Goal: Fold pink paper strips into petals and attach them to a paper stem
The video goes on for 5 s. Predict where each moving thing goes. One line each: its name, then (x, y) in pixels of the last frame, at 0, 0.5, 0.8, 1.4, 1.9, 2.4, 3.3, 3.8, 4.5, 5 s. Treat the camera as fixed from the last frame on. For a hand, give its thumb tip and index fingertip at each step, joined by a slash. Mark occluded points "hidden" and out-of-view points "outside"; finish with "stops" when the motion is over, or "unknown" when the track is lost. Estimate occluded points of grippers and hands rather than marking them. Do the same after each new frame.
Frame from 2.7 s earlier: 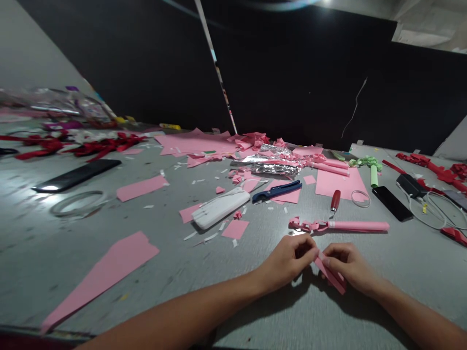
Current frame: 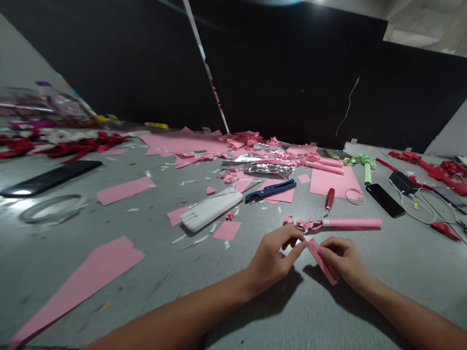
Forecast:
folded pink paper strip: (323, 262) (318, 269) (318, 267) (318, 270) (320, 273) stops
left hand: (307, 242)/(305, 247) (308, 249)/(314, 249) (311, 250)/(314, 251) (311, 252)/(313, 256) stops
right hand: (315, 248)/(316, 257) (313, 251)/(309, 257) (312, 252)/(308, 259) (312, 256)/(307, 265) (311, 257)/(307, 266) (313, 257)/(308, 266) (312, 257)/(307, 268) (311, 257)/(308, 267) (312, 258)/(310, 266) (313, 255)/(313, 265)

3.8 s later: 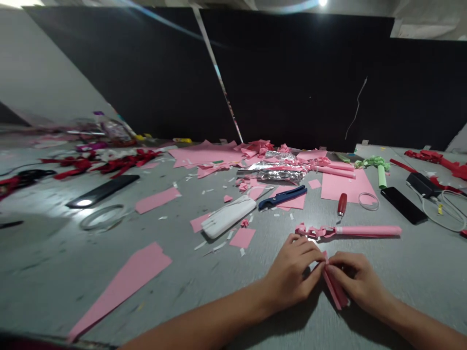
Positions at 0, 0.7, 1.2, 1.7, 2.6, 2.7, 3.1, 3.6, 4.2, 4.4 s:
folded pink paper strip: (334, 285) (332, 284) (333, 285) (336, 285) (338, 288) (338, 287) (337, 286) (339, 283) (337, 275) (332, 260)
left hand: (324, 262)/(327, 264) (328, 263)/(327, 262) (326, 263)/(326, 265) (325, 261)/(325, 254) (326, 268)/(329, 274) (326, 267)/(329, 273) (324, 265)/(326, 272) (325, 262)/(327, 273) (324, 260)/(321, 273) (324, 253)/(326, 267)
right hand: (325, 266)/(322, 276) (325, 267)/(324, 275) (327, 264)/(327, 274) (327, 267)/(329, 281) (320, 269)/(325, 285) (321, 269)/(326, 285) (322, 269)/(323, 282) (325, 266)/(323, 281) (334, 257)/(334, 265) (334, 262)/(328, 264)

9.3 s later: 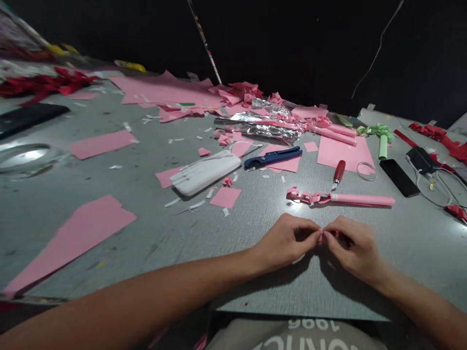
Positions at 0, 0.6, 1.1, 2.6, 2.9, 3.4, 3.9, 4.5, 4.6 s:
right hand: (326, 232)/(323, 241) (326, 232)/(324, 241) (326, 233)/(323, 240) (328, 233)/(330, 243) (328, 234)/(330, 243) (328, 234)/(330, 244) (328, 235)/(330, 245) (331, 239)/(335, 249) (334, 236)/(338, 247)

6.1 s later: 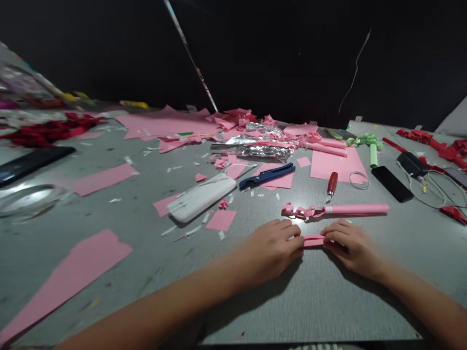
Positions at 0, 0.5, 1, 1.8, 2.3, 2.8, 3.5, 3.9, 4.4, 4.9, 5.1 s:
left hand: (300, 246)/(297, 247) (300, 250)/(298, 253) (298, 246)/(298, 254) (301, 245)/(297, 250) (300, 238)/(301, 245) (300, 244)/(300, 248) (298, 238)/(297, 244) (297, 234)/(295, 239) (300, 240)/(301, 247) (302, 245)/(300, 250) (302, 243)/(299, 250)
right hand: (326, 242)/(321, 246) (323, 247)/(317, 250) (323, 246)/(315, 250) (322, 244)/(315, 250) (320, 239)/(314, 246) (320, 241)/(312, 247) (320, 240)/(314, 246) (320, 238)/(310, 241) (322, 242)/(322, 246) (323, 242)/(325, 246) (325, 240)/(327, 247)

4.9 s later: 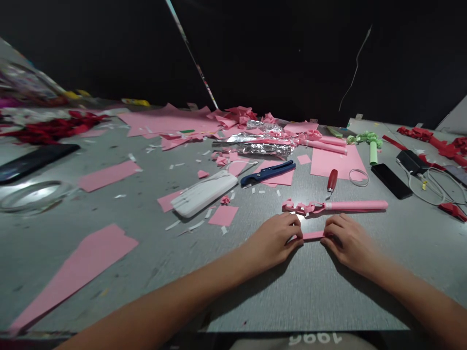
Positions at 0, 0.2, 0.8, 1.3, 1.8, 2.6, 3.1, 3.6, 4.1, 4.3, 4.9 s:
folded pink paper strip: (312, 235) (313, 237) (314, 237) (314, 238) (313, 236) (313, 242) (315, 238) (312, 243) (307, 256) stops
left hand: (302, 240)/(300, 244) (302, 238)/(299, 245) (302, 235)/(304, 238) (298, 237)/(300, 242) (298, 237)/(299, 241) (310, 241)/(300, 248) (310, 239)/(306, 243) (297, 217)/(296, 224) (288, 212)/(291, 205) (291, 212)/(292, 207) (290, 205)/(296, 202)
right hand: (323, 237)/(324, 241) (325, 236)/(327, 242) (328, 233)/(328, 238) (326, 237)/(325, 242) (324, 239)/(323, 243) (317, 246)/(316, 250) (320, 240)/(323, 252) (323, 243)/(321, 250) (321, 249)/(314, 248) (326, 237)/(318, 236) (305, 210)/(295, 211)

